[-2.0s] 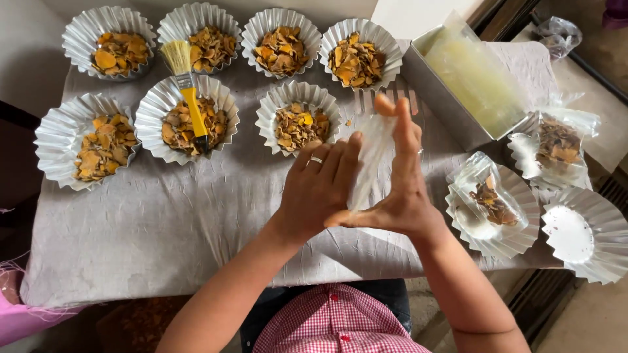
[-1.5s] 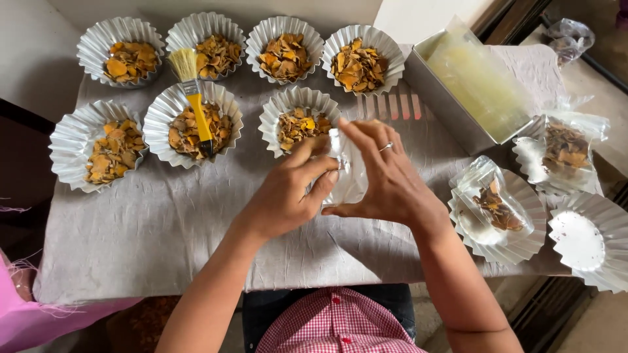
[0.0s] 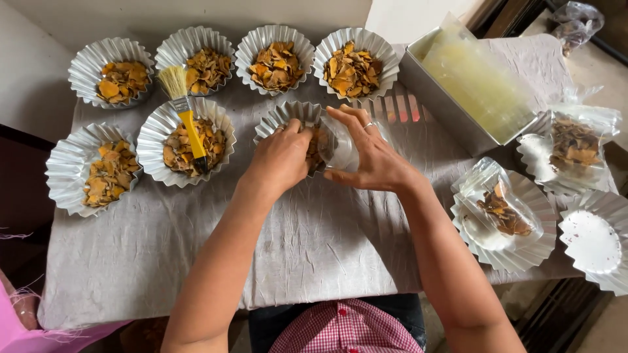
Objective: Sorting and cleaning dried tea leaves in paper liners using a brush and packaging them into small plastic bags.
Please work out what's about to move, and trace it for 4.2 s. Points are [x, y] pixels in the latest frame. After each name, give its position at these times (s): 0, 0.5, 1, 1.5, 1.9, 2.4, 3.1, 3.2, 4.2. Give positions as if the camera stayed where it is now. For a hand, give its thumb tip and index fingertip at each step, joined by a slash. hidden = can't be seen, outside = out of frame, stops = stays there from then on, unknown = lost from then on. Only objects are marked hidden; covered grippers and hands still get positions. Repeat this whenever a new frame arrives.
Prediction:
small clear plastic bag: [341, 145] [338, 138] [333, 141] [335, 136] [340, 137] [336, 141] [363, 130] [370, 127] [346, 144]
bunch of dried orange-brown slices: [313, 147] [290, 136] [295, 134] [303, 138] [321, 139] [322, 146] [316, 144] [317, 149] [302, 128]
left hand: [304, 161]/[305, 144] [292, 129]/[294, 118] [316, 141]/[308, 112] [315, 132]/[322, 114] [324, 127]/[325, 124] [309, 115]/[317, 108] [311, 157]/[301, 134] [318, 170]/[308, 143] [303, 135]/[309, 119]
right hand: [327, 180]/[327, 112] [318, 180]/[332, 101] [309, 184]/[322, 103] [306, 174]/[330, 96] [310, 173]/[341, 91] [305, 178]/[331, 99] [336, 165]/[369, 82] [339, 160]/[380, 72] [325, 188]/[340, 105]

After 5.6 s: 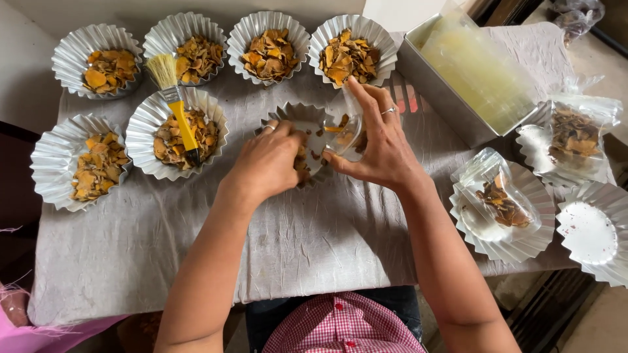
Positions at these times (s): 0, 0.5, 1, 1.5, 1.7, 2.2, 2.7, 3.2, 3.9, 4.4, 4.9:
small clear plastic bag: [348, 127] [345, 134] [341, 136] [340, 130] [345, 127] [342, 130] [338, 134] [334, 139] [340, 128] [340, 134] [369, 121]
bunch of dried orange-brown slices: [348, 132] [345, 138] [341, 139] [336, 132] [342, 127] [337, 131] [333, 135] [329, 138] [337, 133] [334, 132] [367, 124]
left hand: [305, 178]/[300, 149] [290, 171]/[292, 148] [301, 141]/[296, 138] [317, 117]/[322, 108] [314, 149]/[314, 144] [304, 176]/[297, 154] [280, 169]/[289, 159] [290, 131]/[294, 121] [313, 165]/[310, 159] [286, 173]/[293, 156] [283, 160]/[287, 156]
right hand: [325, 159]/[349, 78] [323, 163]/[343, 85] [317, 166]/[332, 97] [317, 162]/[338, 88] [319, 155]/[344, 81] [318, 159]/[339, 85] [315, 167]/[331, 92] [312, 171]/[326, 95] [315, 157]/[341, 82] [314, 167]/[326, 104] [324, 145]/[367, 97]

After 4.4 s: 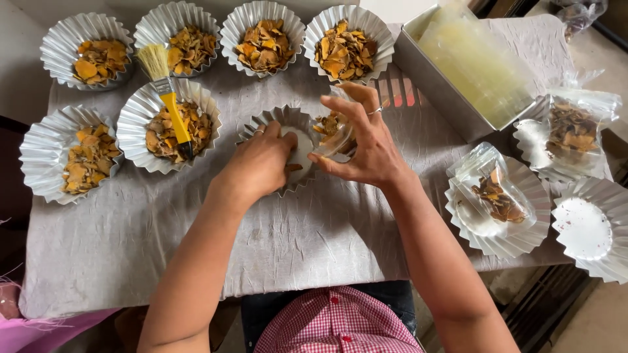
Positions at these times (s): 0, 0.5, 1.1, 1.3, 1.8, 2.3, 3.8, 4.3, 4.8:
small clear plastic bag: [337, 127] [365, 114] [359, 116] [348, 124] [342, 127] stops
bunch of dried orange-brown slices: [331, 126] [363, 117] [361, 123] [350, 133] [342, 131] [344, 128] [347, 128] [341, 132] [341, 128]
left hand: [282, 167]/[290, 149] [279, 154]/[284, 150] [274, 153]/[287, 151] [282, 146]/[283, 142] [334, 117]/[338, 103] [307, 167]/[298, 152] [293, 115]/[291, 111] [292, 122]/[294, 124] [296, 147]/[305, 140]
right hand: [310, 161]/[322, 96] [320, 138]/[364, 89] [325, 137]/[356, 89] [318, 151]/[351, 84] [310, 149]/[365, 80] [310, 154]/[338, 95] [314, 161]/[359, 110] [310, 165]/[331, 103] [310, 162]/[334, 101]

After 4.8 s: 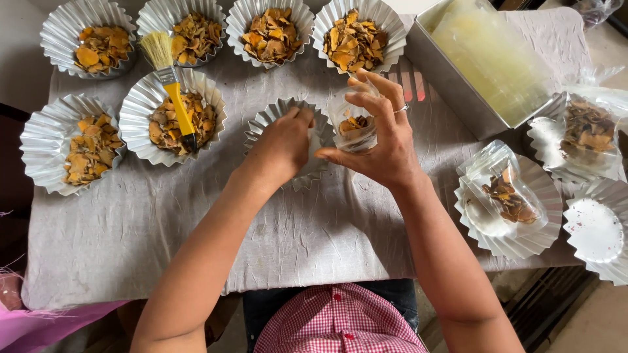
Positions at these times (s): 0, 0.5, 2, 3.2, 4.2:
small clear plastic bag: [354, 123] [359, 122] [379, 131] [360, 128] [372, 112]
bunch of dried orange-brown slices: [353, 125] [359, 125] [374, 139] [358, 127] [373, 125]
left hand: [304, 142]/[313, 136] [283, 168]/[303, 148] [281, 148]/[298, 143] [335, 105]/[348, 108] [304, 113]/[314, 118]
right hand: [320, 158]/[347, 96] [320, 155]/[352, 101] [337, 161]/[384, 128] [330, 178]/[371, 130] [340, 142]/[375, 68]

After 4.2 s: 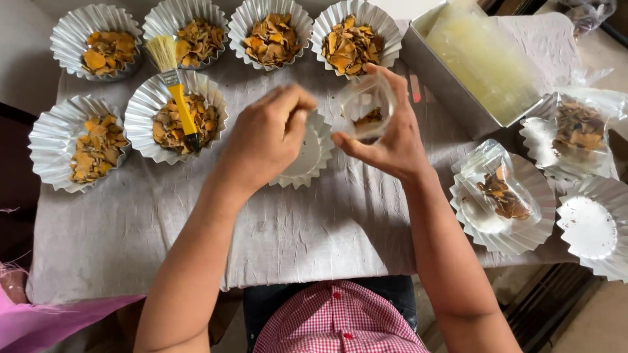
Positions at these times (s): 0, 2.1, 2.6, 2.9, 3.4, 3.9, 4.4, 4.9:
small clear plastic bag: [367, 110] hidden hidden [597, 204] stops
fluted silver liner cup: [292, 147] [292, 147] [315, 134] [362, 115] stops
fluted silver liner cup with dried slices: [176, 115] [176, 115] [176, 115] [176, 115] [184, 112] [255, 118] [271, 112] [272, 109]
yellow-handled brush: [177, 92] [177, 92] [177, 92] [177, 92] [180, 84] [273, 88] [282, 71] [250, 137]
bunch of dried orange-brown slices: [368, 123] hidden hidden [598, 221] stops
left hand: [302, 112]/[312, 116] [319, 145]/[327, 141] [314, 177]/[329, 171] [353, 154]/[374, 146] [202, 106]/[188, 94] [275, 119]/[274, 94] [280, 98]/[280, 71] [239, 125]/[262, 133]

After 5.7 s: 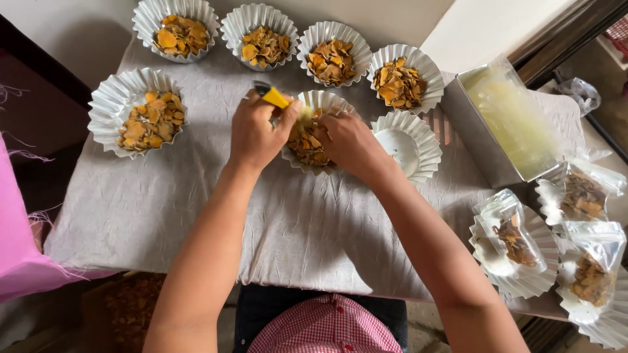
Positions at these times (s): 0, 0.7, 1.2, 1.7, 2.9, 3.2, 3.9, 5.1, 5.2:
yellow-handled brush: [285, 103] [271, 106] [265, 108] [265, 102] [269, 104] [268, 110] [264, 104] [263, 101] [261, 100]
left hand: [298, 102]/[289, 101] [295, 99]/[297, 101] [280, 100]/[285, 95] [282, 96]/[279, 89] [282, 99]/[283, 97] [285, 103]/[287, 99] [281, 98]/[282, 97] [279, 94]/[283, 98] [277, 93]/[280, 96]
right hand: [314, 134]/[317, 123] [333, 121]/[329, 106] [396, 129]/[387, 115] [322, 133]/[321, 128] [312, 145]/[311, 139] [334, 115]/[329, 114] [326, 146]/[325, 132] [389, 126]/[383, 119] [373, 126]/[364, 115]

